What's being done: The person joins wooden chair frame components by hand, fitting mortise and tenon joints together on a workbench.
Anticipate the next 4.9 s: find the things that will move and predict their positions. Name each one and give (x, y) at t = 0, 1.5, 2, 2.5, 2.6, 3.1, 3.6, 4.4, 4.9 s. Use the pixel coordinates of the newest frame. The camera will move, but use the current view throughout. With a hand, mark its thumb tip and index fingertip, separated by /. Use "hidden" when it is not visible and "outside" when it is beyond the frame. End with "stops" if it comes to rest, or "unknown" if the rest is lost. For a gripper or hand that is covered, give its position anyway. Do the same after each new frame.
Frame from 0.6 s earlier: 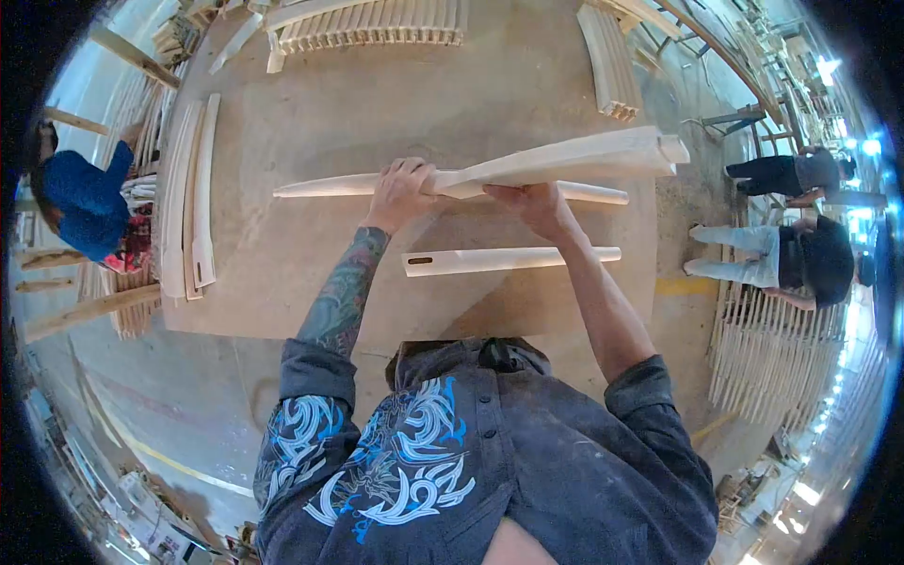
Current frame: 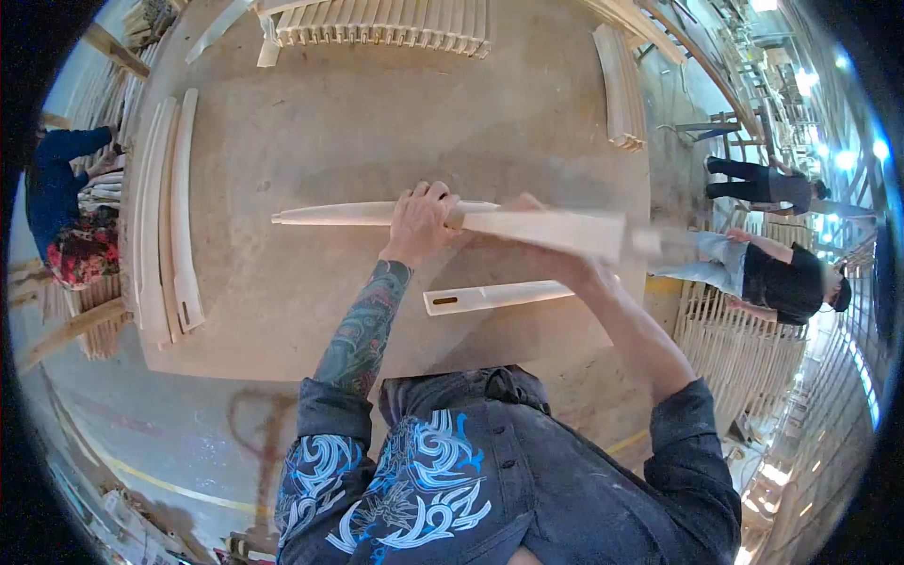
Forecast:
long tapered wooden chair leg: (452, 215) (476, 259) (476, 259) (476, 259) (476, 259) (476, 259) (476, 259) (545, 232) (765, 366)
wide wooden rail with tenons: (540, 230) (561, 330) (546, 333) (548, 318) (551, 306) (571, 314) (565, 331) (466, 313) (669, 384)
short wooden leg with mortise: (520, 294) (643, 299) (726, 266) (739, 240) (739, 230) (735, 238) (719, 302) (488, 449) (605, 480)
left hand: (456, 230)/(455, 204) (573, 303)/(578, 274) (573, 307)/(581, 272) (578, 283)/(578, 253) (581, 276)/(579, 240) (865, 343)/(873, 244) (681, 247)/(737, 206) (387, 403)/(411, 375) (625, 471)/(628, 426)
right hand: (510, 236)/(502, 226) (636, 315)/(637, 267) (689, 315)/(752, 251) (710, 268)/(763, 235) (711, 253)/(763, 214) (714, 265)/(758, 227) (700, 351)/(733, 279) (537, 198)/(528, 199) (760, 329)/(739, 314)

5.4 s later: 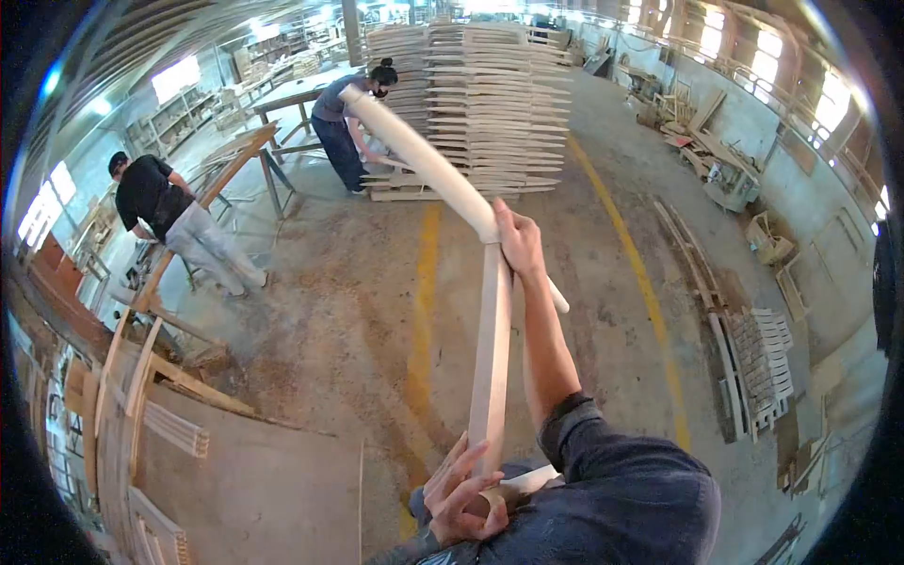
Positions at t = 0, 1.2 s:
long tapered wooden chair leg: (487, 226) (249, 161)
wide wooden rail with tenons: (490, 356) (275, 205)
short wooden leg with mortise: (528, 482) (281, 253)
left hand: (503, 493)/(496, 471) (264, 241)/(256, 228)
right hand: (499, 204)/(493, 215) (272, 145)/(279, 160)

